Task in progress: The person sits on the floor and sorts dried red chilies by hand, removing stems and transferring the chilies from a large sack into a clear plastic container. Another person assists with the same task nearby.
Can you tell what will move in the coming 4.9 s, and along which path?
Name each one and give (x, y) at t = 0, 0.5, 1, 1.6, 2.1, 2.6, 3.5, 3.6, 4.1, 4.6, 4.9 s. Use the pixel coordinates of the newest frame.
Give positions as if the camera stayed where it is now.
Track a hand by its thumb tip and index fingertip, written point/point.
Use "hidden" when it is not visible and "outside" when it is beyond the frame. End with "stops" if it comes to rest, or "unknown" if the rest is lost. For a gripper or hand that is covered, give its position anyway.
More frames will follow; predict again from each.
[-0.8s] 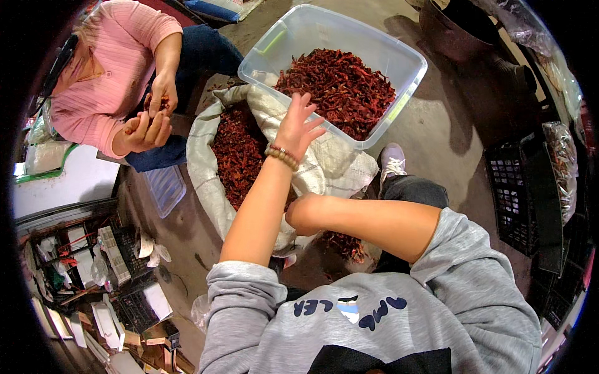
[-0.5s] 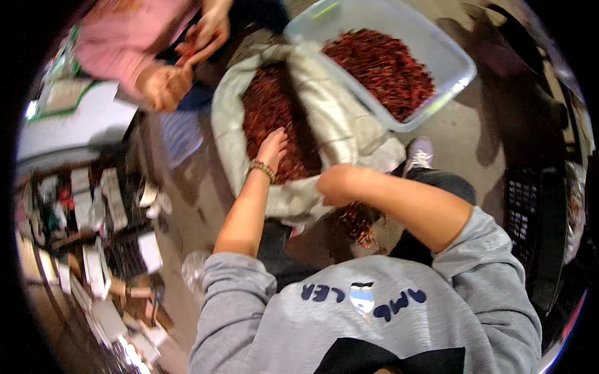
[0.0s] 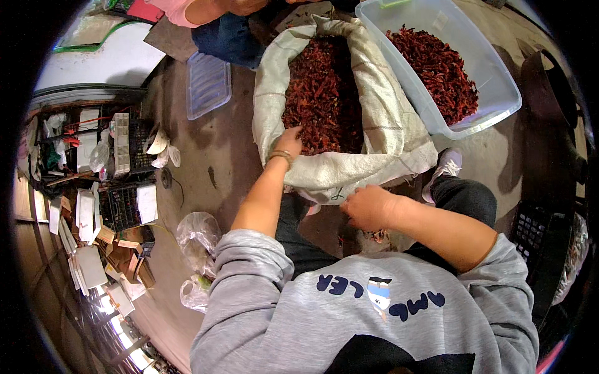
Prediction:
handful of dried red chilies: hidden hidden hidden hidden (312, 126) (304, 95) (315, 96) (321, 99) (327, 104) (329, 103) (322, 104)
small bunch of dried red chilies: hidden hidden hidden hidden hidden hidden hidden hidden hidden (349, 75) (366, 67)
left hand: (301, 140)/(298, 124) (332, 155)/(343, 123) (315, 155)/(342, 145) (326, 166)/(342, 163) (315, 133)/(315, 118) (297, 93)/(305, 80) (294, 86)/(321, 75) (300, 87)/(328, 76) (307, 85)/(329, 73) (308, 85)/(332, 75) (298, 85)/(321, 76)
right hand: (354, 223)/(354, 212) (358, 214)/(358, 202) (358, 218)/(358, 207) (358, 211)/(355, 206) (353, 199)/(354, 188) (335, 127)/(335, 115) (340, 74)/(325, 80) (344, 71)/(329, 75) (350, 65)/(339, 66) (353, 63)/(343, 68) (368, 59)/(359, 57)

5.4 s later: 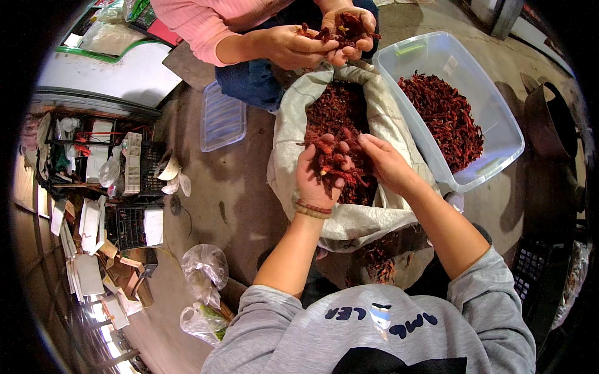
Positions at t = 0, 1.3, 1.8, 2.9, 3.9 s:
handful of dried red chilies: (332, 159) (315, 152) (324, 152) (327, 151) (350, 166)
small bunch of dried red chilies: hidden (353, 167) (360, 171) (373, 172) (388, 151)
left hand: (311, 145)/(329, 136) (295, 142)/(309, 130) (305, 145)/(319, 132) (308, 142)/(321, 120) (332, 154)/(350, 135)
right hand: (360, 135)/(349, 140) (353, 160)/(344, 148) (354, 148)/(350, 148) (364, 146)/(357, 145) (377, 129)/(373, 133)

